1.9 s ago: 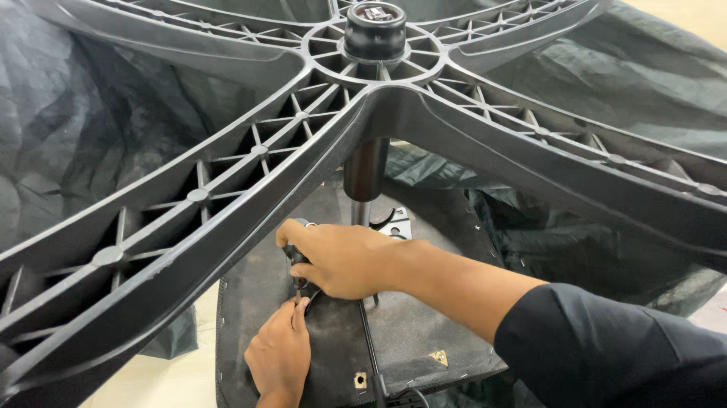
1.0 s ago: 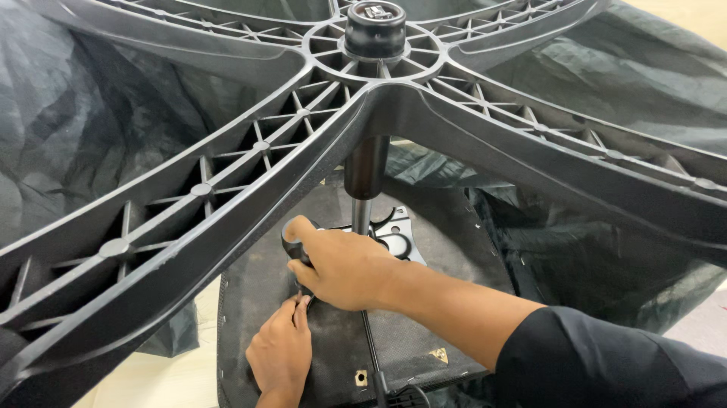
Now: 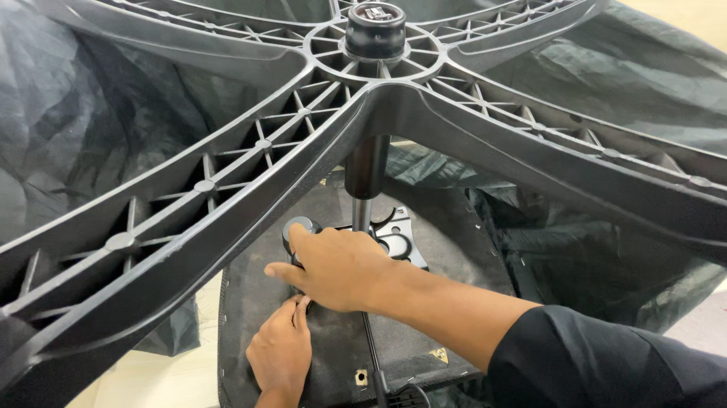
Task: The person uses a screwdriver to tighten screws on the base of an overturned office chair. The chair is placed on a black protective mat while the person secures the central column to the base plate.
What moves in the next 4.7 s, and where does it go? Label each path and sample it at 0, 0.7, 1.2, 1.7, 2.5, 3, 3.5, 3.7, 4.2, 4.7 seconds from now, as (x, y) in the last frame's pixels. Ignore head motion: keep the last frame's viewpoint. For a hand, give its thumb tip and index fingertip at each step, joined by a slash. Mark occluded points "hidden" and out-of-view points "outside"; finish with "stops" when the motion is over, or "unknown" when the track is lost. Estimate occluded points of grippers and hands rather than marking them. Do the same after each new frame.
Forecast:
right hand: (275, 272)/(306, 252) (287, 271)/(300, 253) (277, 275)/(296, 268) (287, 282)/(285, 250) (274, 269)/(296, 247) (281, 280)/(273, 240) (288, 281)/(280, 255) (277, 264)/(292, 249) (278, 274)/(270, 247) (281, 279)/(266, 253)

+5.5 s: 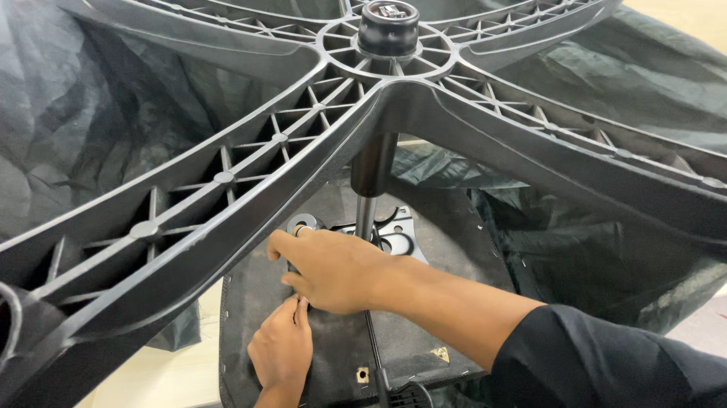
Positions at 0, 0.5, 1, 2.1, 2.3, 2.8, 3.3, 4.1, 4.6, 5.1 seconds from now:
right hand: (288, 284)/(281, 255) (308, 275)/(316, 246) (296, 256)/(333, 244) (308, 273)/(297, 232) (304, 281)/(292, 237) (308, 273)/(301, 230) (309, 257)/(324, 245) (298, 274)/(303, 244) (304, 270)/(314, 260) (302, 262)/(332, 247)

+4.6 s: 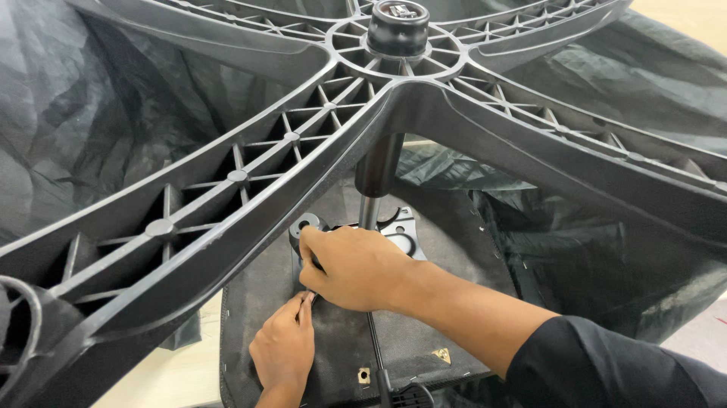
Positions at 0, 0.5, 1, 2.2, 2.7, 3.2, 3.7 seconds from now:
right hand: (306, 269)/(316, 259) (304, 261)/(334, 246) (309, 250)/(352, 249) (299, 261)/(304, 230) (313, 275)/(303, 229) (304, 263)/(313, 240) (313, 283)/(306, 244)

